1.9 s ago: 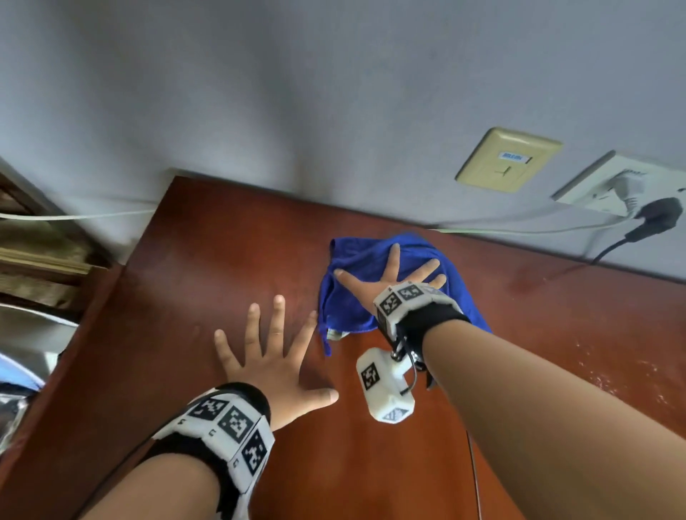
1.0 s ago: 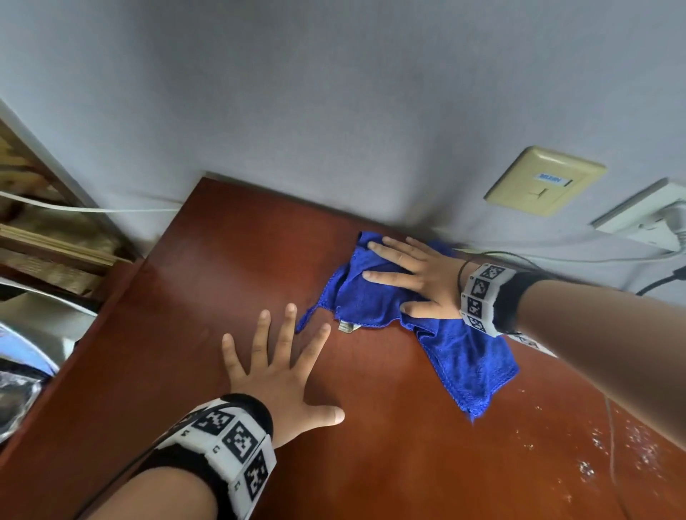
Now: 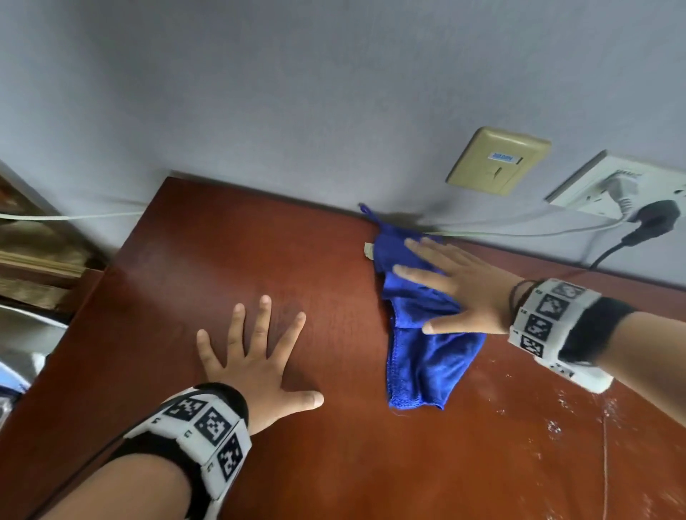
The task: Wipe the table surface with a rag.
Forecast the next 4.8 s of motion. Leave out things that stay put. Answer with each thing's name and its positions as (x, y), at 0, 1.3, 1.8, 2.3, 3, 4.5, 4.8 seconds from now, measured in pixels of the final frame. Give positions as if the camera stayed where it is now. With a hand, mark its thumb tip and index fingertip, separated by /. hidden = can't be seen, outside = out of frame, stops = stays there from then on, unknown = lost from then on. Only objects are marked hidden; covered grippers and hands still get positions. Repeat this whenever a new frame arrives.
blue rag: (424, 313) (423, 293) (428, 350) (424, 428) outside outside outside
left hand: (326, 398)/(301, 314) (327, 396)/(301, 313) (327, 396)/(302, 314) outside/(320, 420) outside outside outside
right hand: (423, 332)/(397, 264) (391, 296)/(433, 256) (386, 354)/(442, 309) (376, 435)/(443, 374) outside outside outside

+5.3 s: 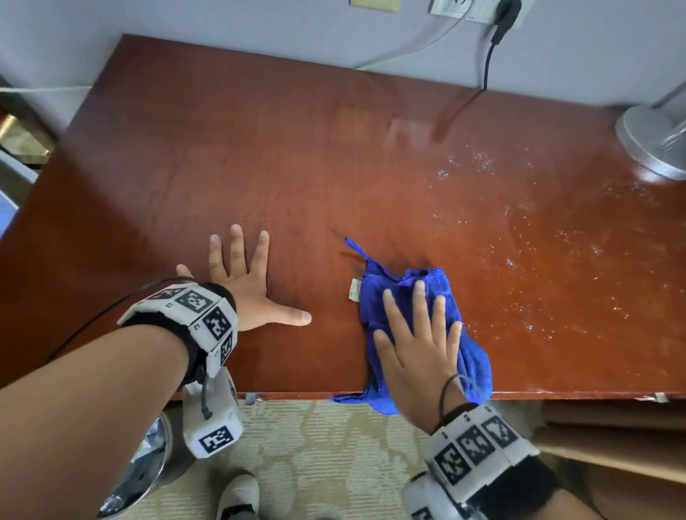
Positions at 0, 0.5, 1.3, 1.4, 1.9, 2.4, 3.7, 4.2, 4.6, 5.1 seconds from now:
blue rag: (416, 335) (425, 324) (443, 323) (445, 316) (435, 280) (431, 222) (400, 119) (413, 118) (409, 118) (391, 123)
left hand: (317, 321)/(264, 234) (315, 324)/(265, 235) (317, 322)/(263, 234) (317, 322)/(262, 234) (310, 253)/(266, 206) (333, 171)/(313, 132) (341, 165)/(318, 130) (341, 165)/(319, 129) (342, 165)/(319, 126) (346, 102)/(323, 117)
right hand: (382, 332)/(389, 282) (396, 356)/(370, 324) (367, 304)/(421, 272) (366, 305)/(420, 270) (360, 290)/(402, 241) (358, 234)/(393, 191) (348, 96)/(392, 89) (414, 123)/(386, 84) (412, 156)/(374, 101) (362, 127)/(365, 84)

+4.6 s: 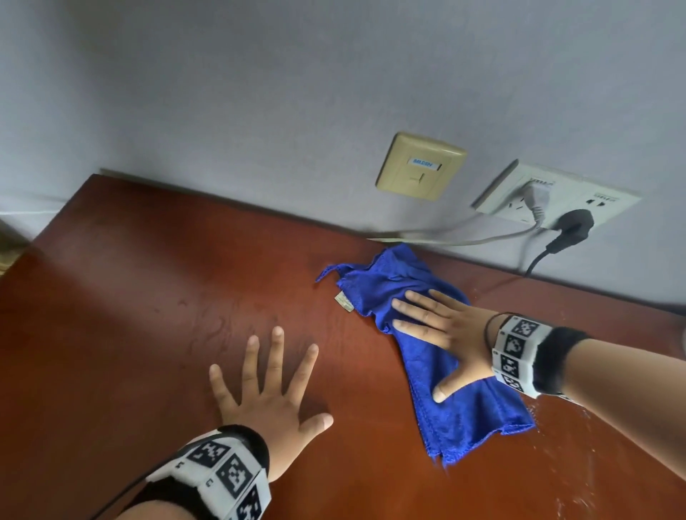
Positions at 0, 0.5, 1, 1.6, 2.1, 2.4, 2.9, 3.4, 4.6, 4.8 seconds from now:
blue rag: (434, 348) (409, 327) (415, 318) (426, 301) (429, 297) (434, 306) (446, 368) (457, 489) outside outside
left hand: (335, 412)/(312, 345) (346, 405)/(318, 345) (340, 413)/(313, 346) (334, 411)/(312, 345) (333, 412)/(312, 345) (334, 411)/(314, 345) (335, 412)/(312, 344) outside/(341, 464) outside outside
right hand: (433, 398)/(391, 318) (370, 331)/(382, 264) (379, 302)/(413, 256) (409, 288)/(457, 255) (400, 286)/(451, 254) (403, 302)/(461, 276) (403, 368)/(468, 334) (405, 499)/(478, 432) outside outside

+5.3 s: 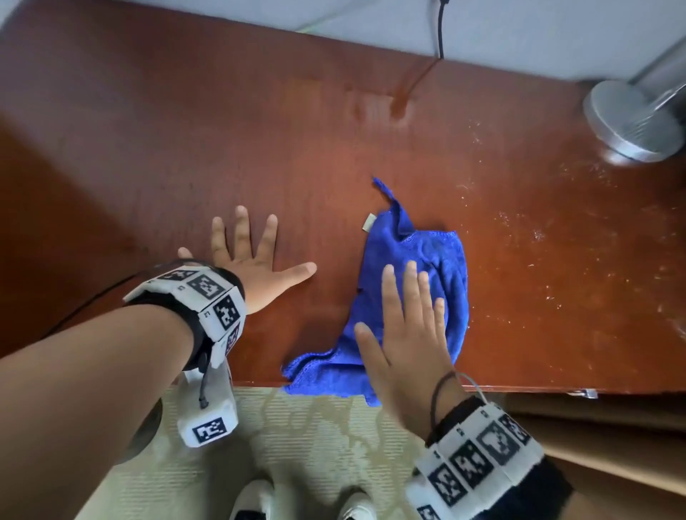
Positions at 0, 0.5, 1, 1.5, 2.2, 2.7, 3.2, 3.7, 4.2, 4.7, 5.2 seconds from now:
blue rag: (402, 311) (415, 302) (432, 300) (328, 328) (340, 337) (430, 325) (438, 320) (442, 297) (448, 255) (440, 190) (424, 140)
left hand: (317, 265)/(275, 220) (316, 265)/(274, 220) (309, 254)/(274, 224) (221, 226)/(229, 202) (265, 237)/(257, 209) (367, 253)/(339, 218) (367, 259)/(342, 223) (364, 259)/(339, 221) (356, 157)/(338, 143) (375, 141)/(359, 115) (373, 134)/(359, 115)
right hand: (364, 330)/(387, 264) (364, 346)/(354, 307) (378, 299)/(379, 269) (265, 331)/(252, 299) (309, 346)/(300, 311) (409, 331)/(390, 295) (392, 312)/(446, 285) (391, 312)/(417, 262) (395, 285)/(404, 220) (389, 217)/(396, 162) (375, 133)/(374, 124)

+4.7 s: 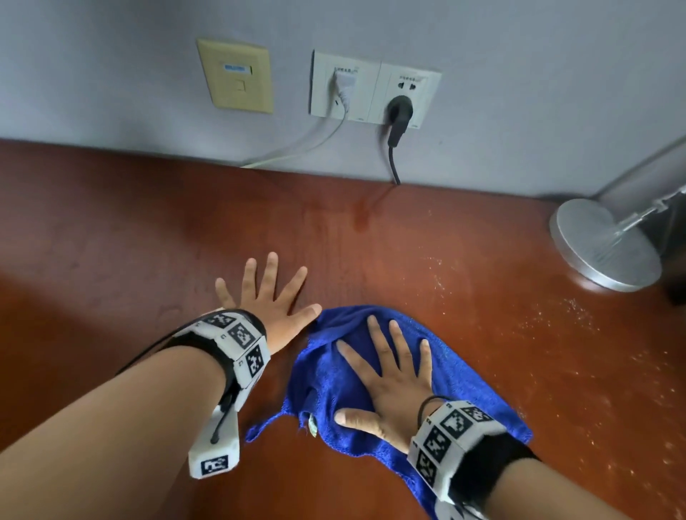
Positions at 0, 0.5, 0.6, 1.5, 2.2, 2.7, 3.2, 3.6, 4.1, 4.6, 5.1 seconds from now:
blue rag: (391, 388) (375, 303) (371, 291) (354, 236) (349, 242) (368, 248) (373, 240) (380, 243) (382, 237) (396, 289) (414, 371)
left hand: (319, 305)/(304, 266) (317, 296)/(304, 266) (317, 294)/(303, 266) (327, 318)/(299, 264) (329, 308)/(303, 258) (326, 319)/(301, 263) (325, 320)/(301, 263) (325, 319)/(302, 262) (325, 317)/(302, 263) (325, 315)/(302, 262) (342, 420)/(308, 349)
right hand: (328, 430)/(339, 346) (315, 308)/(324, 269) (304, 299)/(320, 259) (308, 195)/(338, 179) (319, 219)/(301, 191) (342, 232)/(354, 196) (332, 239)/(339, 193) (339, 229)/(366, 194) (343, 226)/(390, 196) (351, 281)/(405, 244) (362, 376)/(413, 307)

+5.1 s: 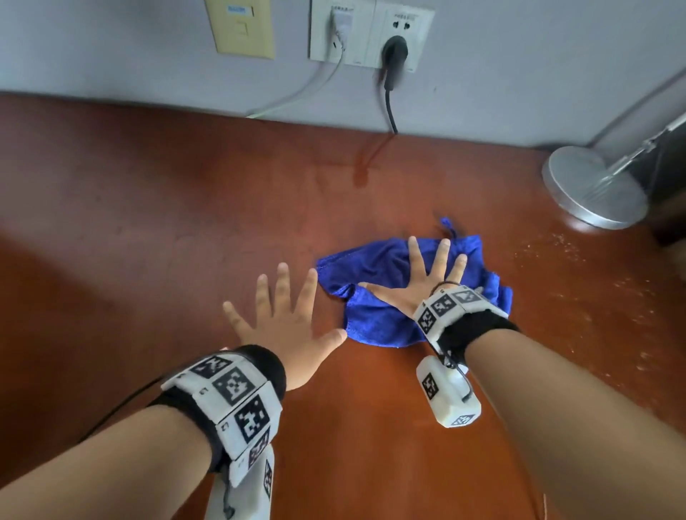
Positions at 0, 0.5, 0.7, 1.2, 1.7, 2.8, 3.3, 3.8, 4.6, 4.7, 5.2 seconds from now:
blue rag: (409, 287) (427, 387) (432, 424) (445, 496) (425, 468) (506, 468) (530, 465) (521, 427) (480, 258) (477, 245) (456, 199)
left hand: (344, 325)/(312, 268) (335, 372)/(314, 337) (339, 369)/(318, 343) (348, 380)/(314, 337) (350, 380)/(314, 334) (347, 380)/(312, 336) (351, 384)/(315, 333) (363, 341)/(335, 303) (409, 224)/(397, 194) (408, 220)/(396, 194) (421, 230)/(395, 196)
right hand: (361, 282)/(409, 239) (364, 397)/(414, 316) (367, 444)/(412, 346) outside/(417, 414) (389, 430)/(416, 367) (469, 471)/(493, 421) (500, 486)/(495, 406) (464, 439)/(480, 368) (425, 257)/(438, 227) (420, 246)/(437, 216) (401, 181)/(425, 161)

